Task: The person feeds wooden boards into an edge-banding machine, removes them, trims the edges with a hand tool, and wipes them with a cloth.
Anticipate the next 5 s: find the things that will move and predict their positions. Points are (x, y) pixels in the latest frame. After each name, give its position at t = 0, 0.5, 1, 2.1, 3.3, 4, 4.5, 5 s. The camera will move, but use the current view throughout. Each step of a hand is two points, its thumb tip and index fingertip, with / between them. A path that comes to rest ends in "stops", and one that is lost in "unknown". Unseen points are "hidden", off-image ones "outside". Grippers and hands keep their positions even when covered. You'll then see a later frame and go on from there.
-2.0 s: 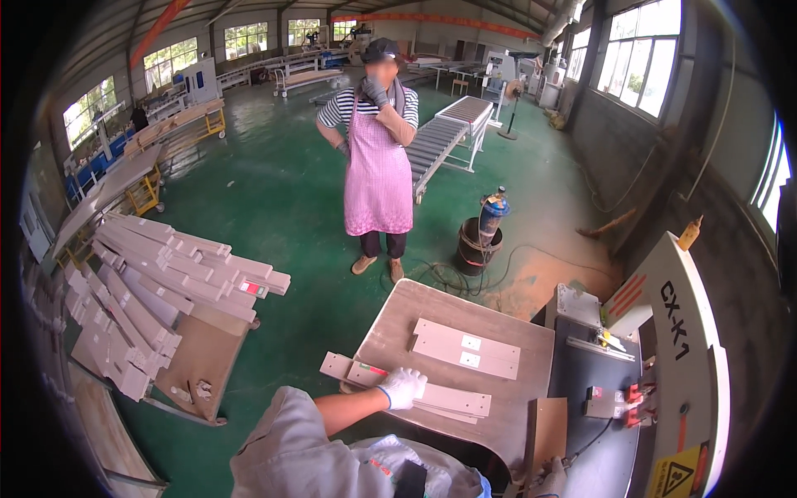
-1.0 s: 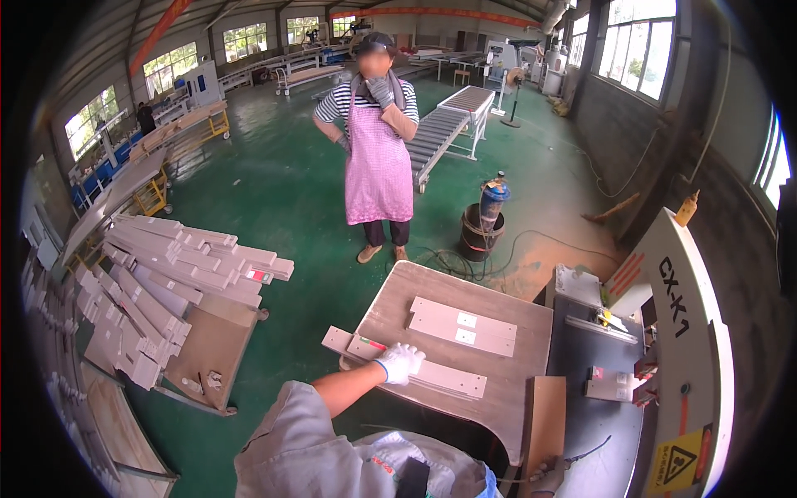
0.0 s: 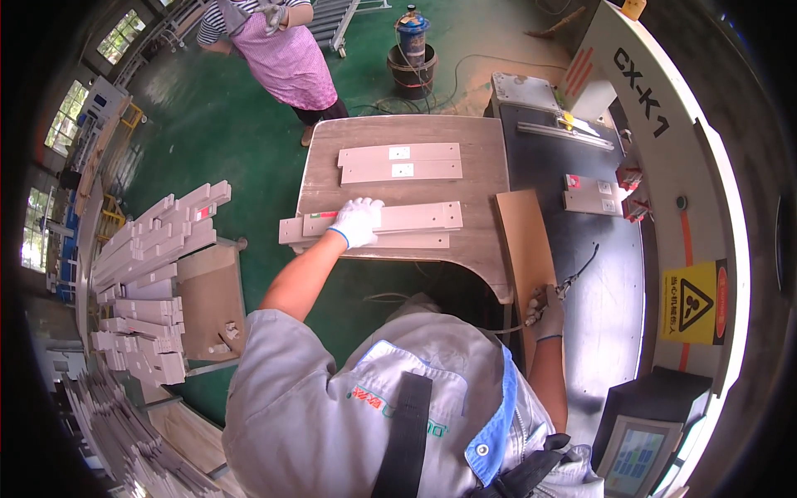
air blow gun with long black nozzle: (563, 289) (564, 288) (564, 290) (565, 287) (564, 288) (564, 291) (561, 292) (566, 313)
narrow beige board with red stripe: (381, 219) (384, 231) (383, 224) (384, 236) (386, 195) (370, 196) (439, 222) (450, 207)
long beige board with white label: (349, 225) (355, 237) (354, 232) (355, 241) (361, 201) (356, 198) (363, 203) (363, 203)
left hand: (373, 234)/(378, 207) (376, 248)/(383, 217) (374, 239)/(380, 211) (373, 252)/(379, 223) (374, 209)/(382, 184) (356, 205)/(367, 182) (434, 236)/(444, 208) (492, 221)/(502, 189)
right hand: (552, 284)/(544, 289) (550, 286)/(543, 290) (550, 287)/(543, 291) (551, 285)/(543, 290) (554, 285)/(545, 288) (555, 284)/(546, 287) (550, 288)/(539, 294) (554, 308)/(546, 311)

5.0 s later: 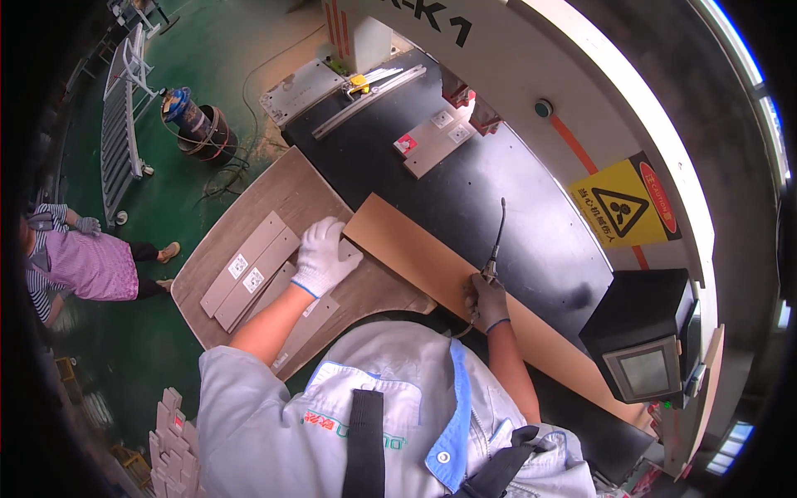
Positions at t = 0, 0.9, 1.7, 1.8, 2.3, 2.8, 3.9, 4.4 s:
air blow gun with long black nozzle: (489, 270) (482, 273) (482, 287) (484, 288) (481, 285) (485, 284) (495, 289) (496, 289)
pair of short beige boards with red sticker: (433, 141) (321, 191) (248, 279) stops
narrow beige board with red stripe: (314, 284) (310, 300) (309, 308) (303, 319) (288, 338) (376, 210) (404, 120) (412, 124)
narrow beige board with white label: (303, 330) (303, 330) (303, 330) (303, 330) (296, 338) (385, 214) (421, 134) (427, 144)
left hand: (358, 259)/(340, 225) (299, 233)/(289, 185) (306, 336)/(287, 320) (300, 346)/(282, 329) (293, 359)/(277, 341) (393, 219)/(376, 198) (410, 147)/(408, 118) (417, 164)/(407, 131)
right hand: (475, 275)/(470, 283) (469, 281)/(468, 295) (469, 296)/(469, 309) (472, 298)/(471, 312) (469, 294)/(468, 309) (474, 293)/(468, 309) (485, 295)/(473, 314) (487, 296)/(475, 311)

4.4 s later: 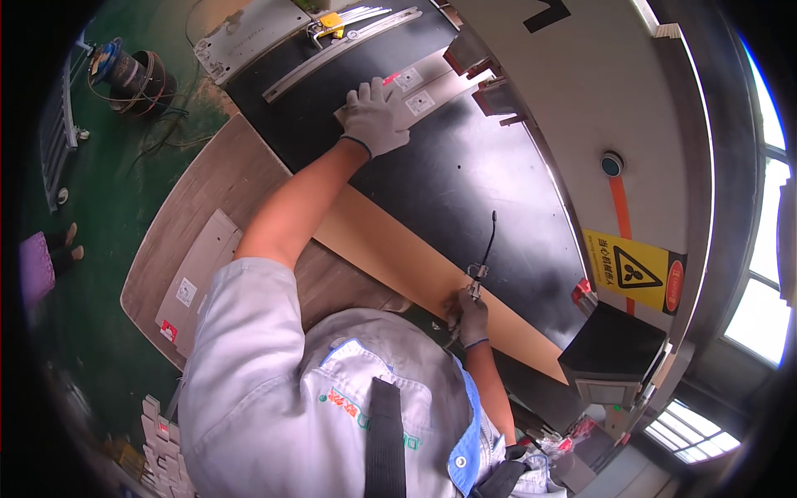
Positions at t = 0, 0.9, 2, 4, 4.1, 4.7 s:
air blow gun with long black nozzle: (476, 283) (477, 290) (523, 270) (476, 266) (477, 264) (486, 260)
narrow beige board with red stripe: (401, 83) (424, 84) (427, 83) (419, 94) stops
narrow beige board with white label: (413, 107) (434, 114) (430, 113) (414, 137) stops
left hand: (400, 133)/(392, 90) (430, 128)/(423, 93) (430, 129)/(423, 88) (306, 356)/(284, 352) (299, 360)/(277, 356) (225, 351)/(206, 334)
right hand: (466, 289)/(452, 303) (465, 295)/(453, 306) (492, 278)/(473, 282) (466, 268)/(458, 282) (466, 264)/(457, 279) (480, 256)/(469, 268)

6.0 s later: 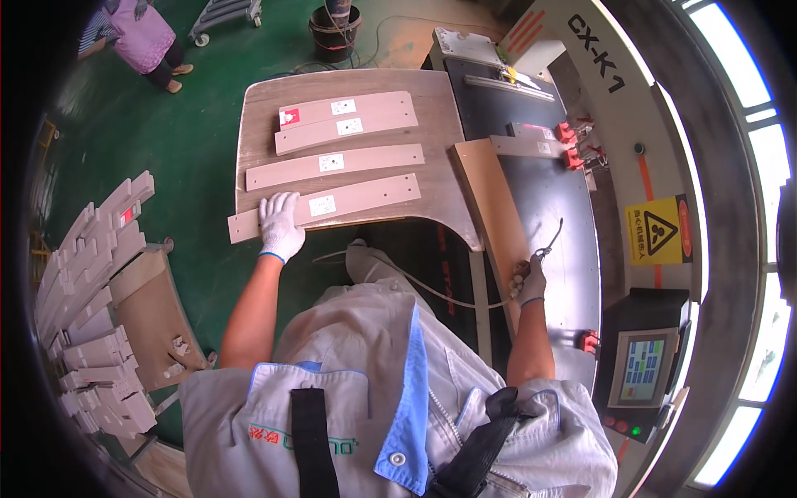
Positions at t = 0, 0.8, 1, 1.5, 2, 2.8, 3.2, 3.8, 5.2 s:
air blow gun with long black nozzle: (538, 256) (534, 254) (537, 254) (531, 264) (534, 257) (522, 277) (519, 248) (529, 247) (588, 228)
narrow beige board with red stripe: (539, 133) (539, 133) (539, 133) (539, 133) (542, 132) (546, 178) (545, 181) (536, 152) (548, 157)
narrow beige board with white label: (529, 148) (529, 148) (529, 148) (530, 149) (518, 147) (524, 176) (532, 170) (524, 138) (524, 142)
left hand: (296, 224)/(296, 194) (431, 205)/(436, 179) (484, 201)/(494, 179) (493, 177)/(489, 162) (518, 154)/(523, 126) (513, 158)/(538, 157) (522, 183)/(529, 163) (522, 159)/(533, 141) (530, 166)/(533, 143)
right hand: (536, 256)/(521, 262) (525, 254)/(522, 264) (528, 254)/(524, 264) (522, 261)/(520, 268) (526, 254)/(522, 262) (513, 271)/(505, 281) (513, 250)/(510, 261) (520, 245)/(513, 254) (574, 223)/(569, 227)

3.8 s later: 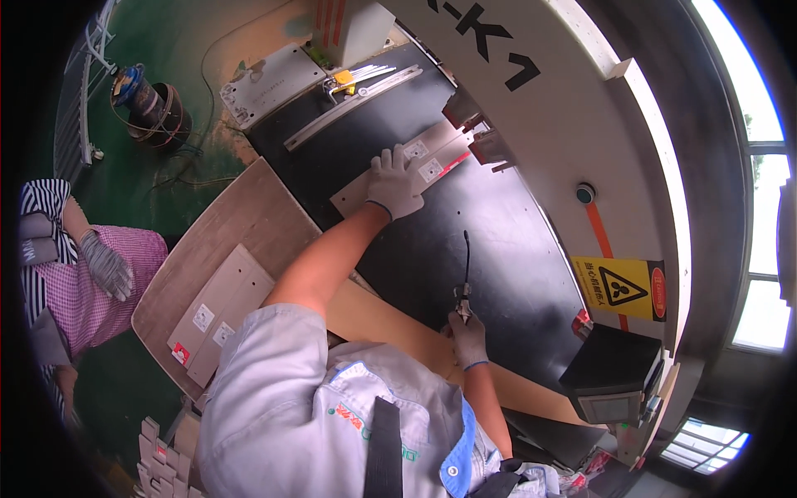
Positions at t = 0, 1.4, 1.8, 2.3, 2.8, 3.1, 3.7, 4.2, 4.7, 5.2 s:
air blow gun with long black nozzle: (463, 305) (522, 313) (514, 279) (519, 251) (478, 280) (477, 283) (484, 286) (480, 292) (450, 257) (463, 313)
narrow beige board with red stripe: (425, 176) (443, 167) (437, 166) stops
left hand: (412, 192)/(414, 158) (426, 192)/(417, 159) (415, 251)/(397, 212) (375, 316)/(348, 284) (355, 363)/(326, 346) (328, 364)/(296, 348) (304, 378)/(278, 360) (307, 365)/(288, 344) (314, 355)/(302, 329) (345, 371)/(335, 350)
right hand: (452, 313)/(450, 320) (499, 317)/(495, 319) (495, 296)/(483, 309) (506, 298)/(489, 309) (467, 320)/(462, 330) (465, 315)/(452, 329) (474, 310)/(459, 318) (470, 316)/(457, 325) (453, 306)/(440, 309) (446, 351)/(449, 356)

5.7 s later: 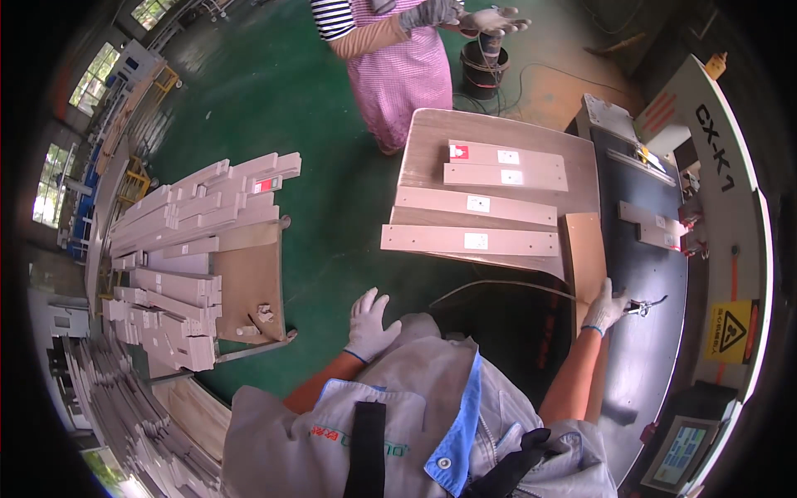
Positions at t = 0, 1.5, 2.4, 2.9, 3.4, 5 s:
air blow gun with long black nozzle: (635, 308) (633, 326) stops
left hand: (399, 325)/(387, 298) (350, 155)/(359, 142) (445, 45)/(453, 38) (533, 36)/(536, 34) (641, 62)/(644, 63) (634, 133)/(637, 143)
right hand: (608, 280)/(623, 287) (397, 172)/(409, 170) (518, 80)/(525, 86) (641, 74)/(648, 84) (689, 67)/(698, 83) (584, 41)/(573, 42)

